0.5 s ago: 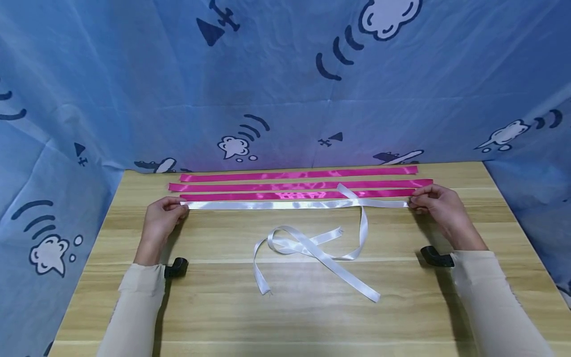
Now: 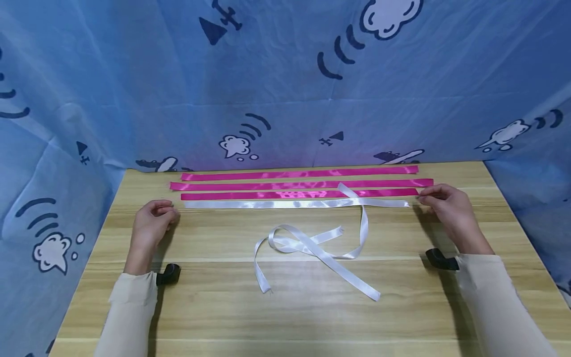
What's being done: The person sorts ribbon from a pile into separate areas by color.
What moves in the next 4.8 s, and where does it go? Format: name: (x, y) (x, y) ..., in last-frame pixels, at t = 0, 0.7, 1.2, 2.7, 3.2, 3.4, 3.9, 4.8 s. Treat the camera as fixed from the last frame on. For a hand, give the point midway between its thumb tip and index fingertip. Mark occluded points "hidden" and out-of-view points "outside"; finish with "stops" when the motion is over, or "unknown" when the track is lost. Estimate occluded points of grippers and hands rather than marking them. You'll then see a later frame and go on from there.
white satin ribbon: (308, 251) (308, 251) (308, 251) (348, 258) (347, 250) (345, 248) (347, 242) (342, 226)
left hand: (185, 207) (235, 212) (314, 241) (354, 263) (351, 252) (350, 251) (350, 245) (346, 228)
right hand: (429, 193) (420, 198) (388, 223) (367, 249) (368, 248) (368, 249) (377, 239) (397, 207)

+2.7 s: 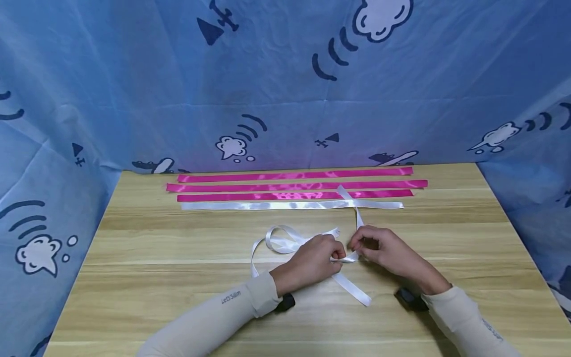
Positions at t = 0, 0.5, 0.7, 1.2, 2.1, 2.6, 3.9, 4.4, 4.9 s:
white satin ribbon: (344, 259) (343, 250) (341, 248) (343, 242) (337, 227) (330, 220) (311, 213) (312, 210) (310, 208)
left hand: (350, 264) (347, 252) (346, 250) (346, 245) (342, 227) (332, 220) (278, 213) (257, 210) (241, 207)
right hand: (363, 249) (364, 248) (364, 249) (372, 238) (392, 207) (404, 202) (427, 201) (431, 201) (434, 200)

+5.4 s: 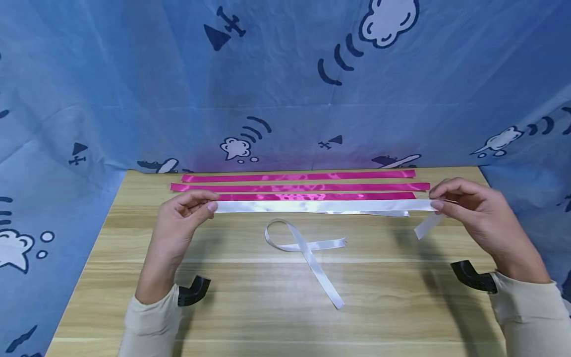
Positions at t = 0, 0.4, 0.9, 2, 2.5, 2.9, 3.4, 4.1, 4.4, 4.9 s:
white satin ribbon: (310, 206) (310, 207) (309, 209) (309, 208) (307, 208) (306, 208) (304, 208) (300, 210) (299, 213) (302, 220)
left hand: (227, 201) (214, 201) (199, 203) (180, 201) (177, 201) (177, 201) (182, 201) (197, 202) (201, 206) (208, 211)
right hand: (441, 200) (445, 202) (450, 203) (458, 203) (457, 202) (456, 203) (448, 204) (420, 208) (417, 210) (414, 216)

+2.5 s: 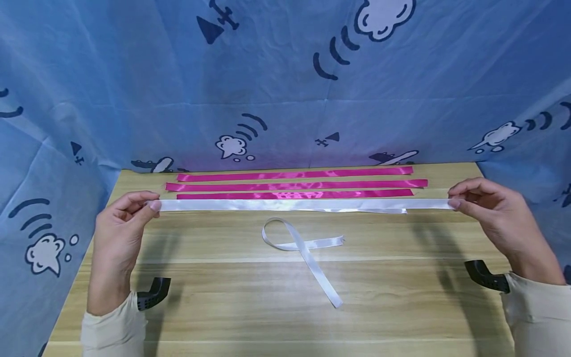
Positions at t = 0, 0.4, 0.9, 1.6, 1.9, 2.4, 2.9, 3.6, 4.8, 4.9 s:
white satin ribbon: (304, 204) (303, 203) (301, 204) (296, 205) (295, 207) (298, 216) (299, 218) (301, 218) (294, 220) (294, 220)
left hand: (171, 199) (171, 198) (176, 199) (192, 201) (197, 205) (203, 210) (204, 214) (197, 214) (230, 221) (235, 222)
right hand: (456, 198) (455, 198) (447, 199) (418, 204) (415, 207) (413, 213) (414, 215) (427, 215) (388, 213) (379, 213)

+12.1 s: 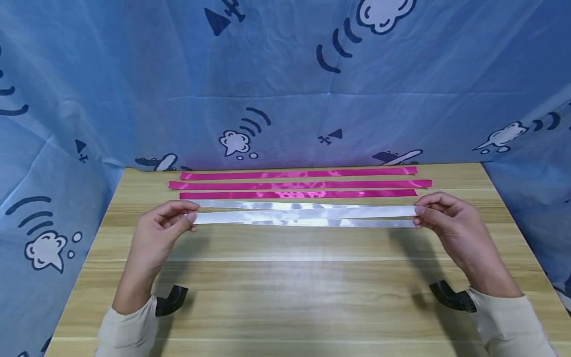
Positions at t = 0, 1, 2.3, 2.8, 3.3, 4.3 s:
white satin ribbon: (304, 214) (304, 214) (300, 222) (301, 229) (302, 234) (302, 235)
left hand: (207, 211) (191, 208) (198, 214) (206, 219) (213, 224) (214, 228)
right hand: (424, 206) (439, 208) (423, 218) (417, 226) (410, 231) (409, 232)

